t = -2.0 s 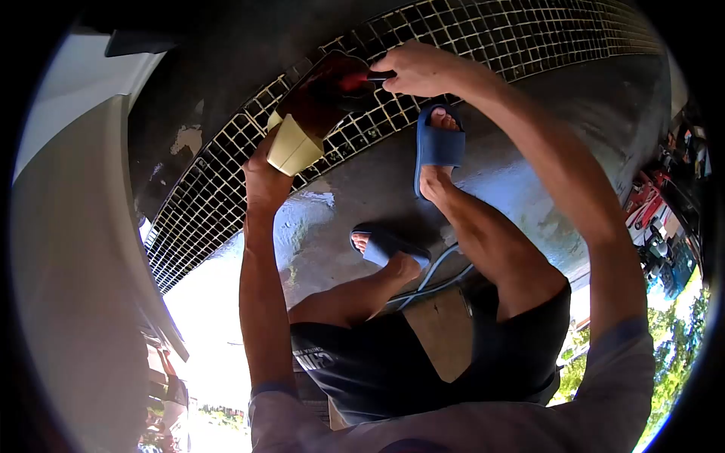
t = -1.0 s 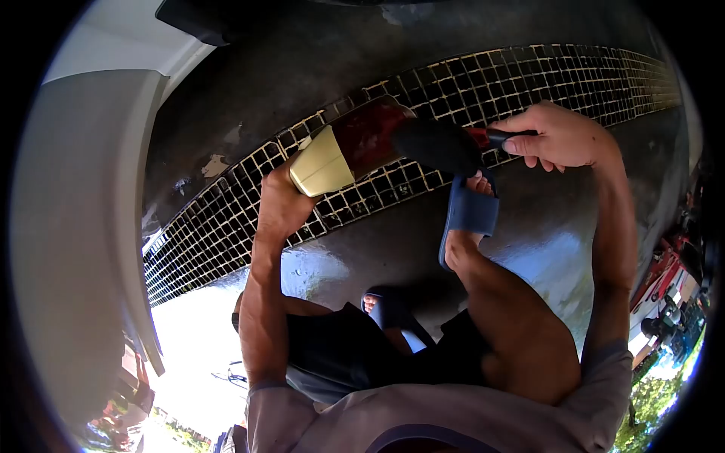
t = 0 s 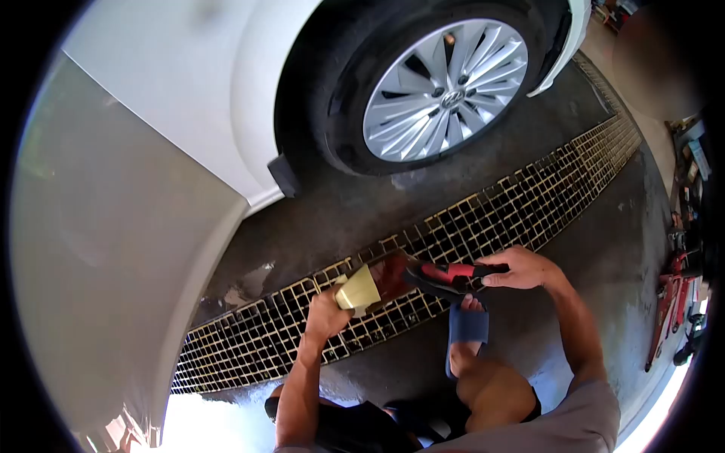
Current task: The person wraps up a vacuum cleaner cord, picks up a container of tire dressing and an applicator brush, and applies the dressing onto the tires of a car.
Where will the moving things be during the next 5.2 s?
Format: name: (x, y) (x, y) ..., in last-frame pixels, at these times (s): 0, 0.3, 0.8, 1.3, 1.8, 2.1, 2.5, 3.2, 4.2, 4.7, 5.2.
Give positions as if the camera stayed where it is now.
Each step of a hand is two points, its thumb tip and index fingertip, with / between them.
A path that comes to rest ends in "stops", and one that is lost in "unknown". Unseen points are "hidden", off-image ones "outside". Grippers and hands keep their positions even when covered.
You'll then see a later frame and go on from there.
cut-open yellow plastic jug: (374, 283) (378, 281) (379, 281) (379, 281) (379, 281) (379, 285) (378, 284) (382, 282) (381, 285) (389, 280) (382, 283)
red and black applicator brush: (459, 274) (485, 159) (358, 185) (395, 100) (379, 167) (383, 185) (432, 186) (554, 118) (491, 151) (522, 133) (504, 22)
left hand: (350, 305)/(350, 287) (350, 306)/(350, 289) (350, 305)/(350, 289) (349, 303)/(350, 288) (349, 305)/(351, 286) (352, 305)/(355, 286) (350, 304)/(352, 286) (355, 303)/(350, 294) (355, 306)/(349, 298) (364, 307)/(362, 290) (356, 310)/(355, 295)
right hand: (486, 282)/(475, 265) (492, 190)/(475, 174) (384, 205)/(381, 176) (392, 149)/(416, 113) (389, 200)/(401, 167) (395, 209)/(401, 181) (448, 201)/(445, 182) (556, 142)/(566, 125) (480, 165)/(497, 163) (518, 137)/(514, 141) (511, 66)/(517, 45)

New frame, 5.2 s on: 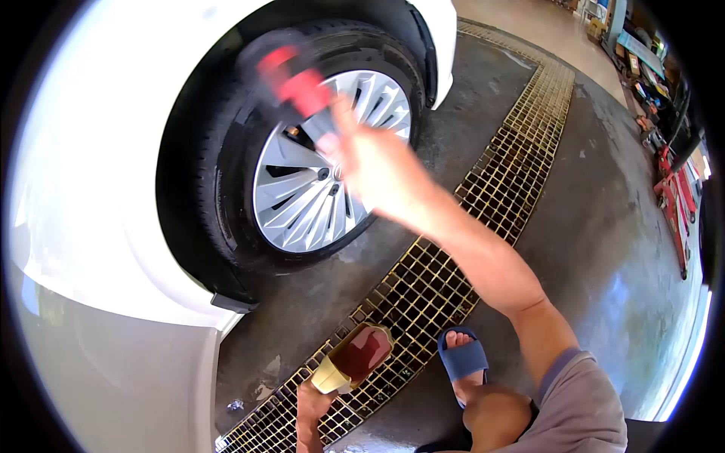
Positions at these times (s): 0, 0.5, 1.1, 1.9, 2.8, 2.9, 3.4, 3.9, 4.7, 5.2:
red and black applicator brush: (306, 94) (436, 99) (410, 64) (445, 170) (450, 129) (445, 76) (432, 169) (328, 93) (323, 116) (286, 293)
right hand: (331, 140)/(338, 103) (436, 118)/(438, 125) (436, 100)/(432, 69) (448, 186)/(453, 171) (448, 150)/(453, 140) (445, 107)/(448, 90) (438, 165)/(430, 183) (327, 121)/(320, 128) (325, 133)/(307, 139) (305, 311)/(303, 293)

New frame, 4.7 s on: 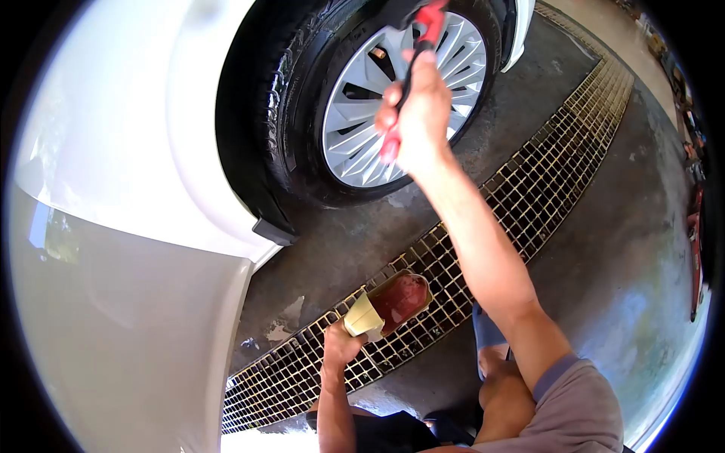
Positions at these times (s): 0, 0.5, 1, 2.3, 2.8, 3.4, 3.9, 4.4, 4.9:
red and black applicator brush: (425, 40) (339, 225) (359, 105) (407, 19) (530, 99) (473, 23) (512, 103) (443, 186) (363, 231)
right hand: (428, 55)/(399, 61) (357, 248)/(357, 228) (364, 149)/(366, 128) (430, 66)/(442, 35) (527, 111)/(527, 112) (536, 46)/(499, 20) (520, 128)/(523, 109) (436, 194)/(433, 201) (369, 230)/(351, 247)

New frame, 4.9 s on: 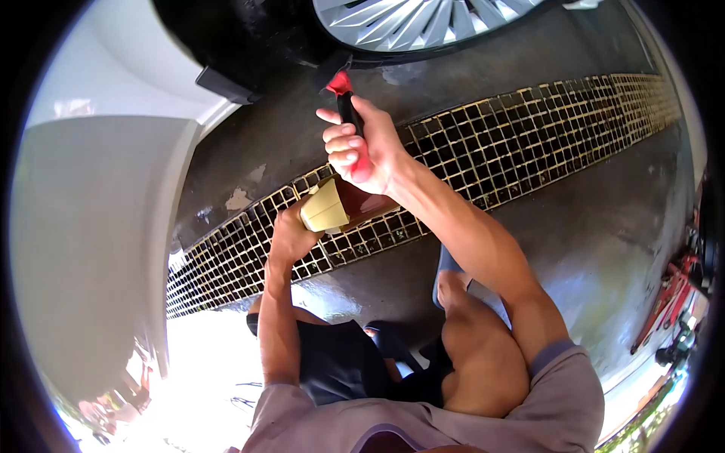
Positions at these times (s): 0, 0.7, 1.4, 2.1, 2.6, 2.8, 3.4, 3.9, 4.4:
cut-open yellow plastic jug: (346, 204) (343, 200) (349, 196) (354, 195) (393, 298) outside hidden hidden hidden
red and black applicator brush: (343, 96) (311, 67) (324, 72) (536, 94) (578, 303) hidden hidden hidden hidden
left hand: (322, 222)/(321, 201) (312, 221)/(316, 204) (315, 222)/(318, 202) (321, 222)/(319, 199) (346, 355)/(331, 333) outside unknown
right hand: (352, 98)/(322, 114) (342, 98)/(330, 67) (367, 94)/(342, 71) (529, 125)/(545, 111) (569, 346)/(581, 338) unknown

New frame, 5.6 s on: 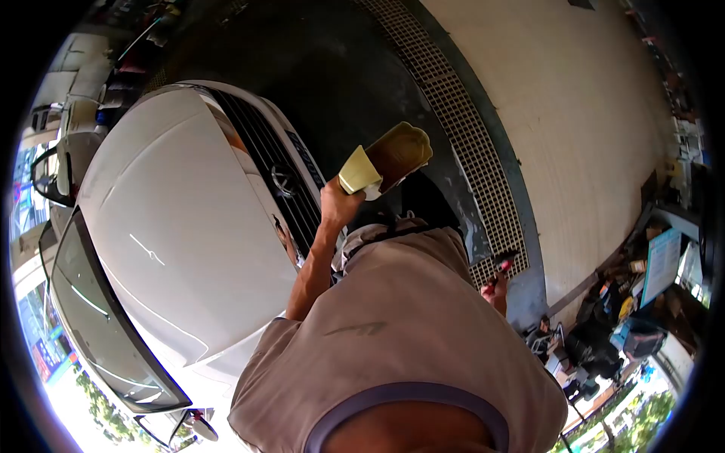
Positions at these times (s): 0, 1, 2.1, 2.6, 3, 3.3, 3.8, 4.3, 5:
cut-open yellow plastic jug: (385, 161) (216, 11) (129, 56) (133, 83) (163, 78) (186, 73) (198, 79) stops
red and black applicator brush: (502, 268) outside outside (120, 53) (118, 84) (136, 95) (138, 124) (175, 108) (158, 146)
left hand: (362, 191)/(357, 176) (211, 26)/(206, 28) (133, 55)/(130, 60) (137, 75)/(136, 79) (165, 67)/(166, 72) (188, 63)/(191, 67) (201, 67)/(204, 71) stops
right hand: (497, 269)/(496, 275) outside outside (123, 52)/(124, 50) (119, 77)/(120, 78) (137, 88)/(139, 88) (143, 116)/(139, 123) (176, 106)/(171, 111) (159, 143)/(161, 145)

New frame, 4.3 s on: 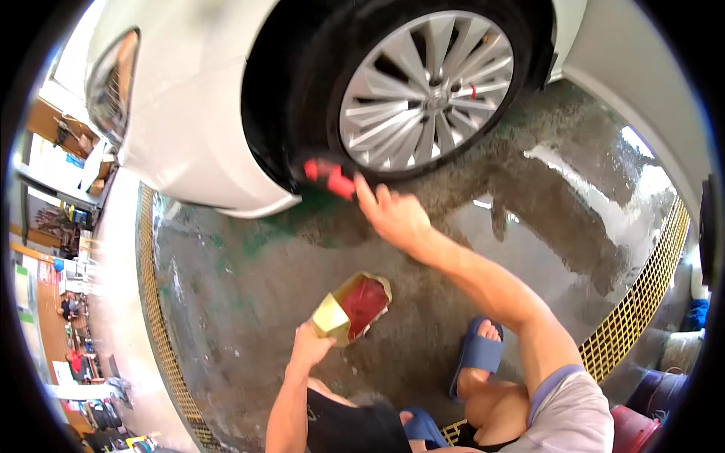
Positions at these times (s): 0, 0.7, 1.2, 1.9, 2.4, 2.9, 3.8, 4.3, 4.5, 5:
red and black applicator brush: (341, 185) (510, 137) (518, 44) (510, 163) (503, 142) (527, 130) (488, 160) (417, 209) (471, 190) (402, 207)
right hand: (370, 207)/(362, 177) (503, 142)/(508, 146) (549, 76)/(544, 49) (508, 176)/(517, 167) (494, 159)/(510, 149) (514, 148)/(528, 143) (484, 167)/(480, 172) (423, 222)/(423, 223) (462, 194)/(458, 197) (403, 221)/(399, 219)

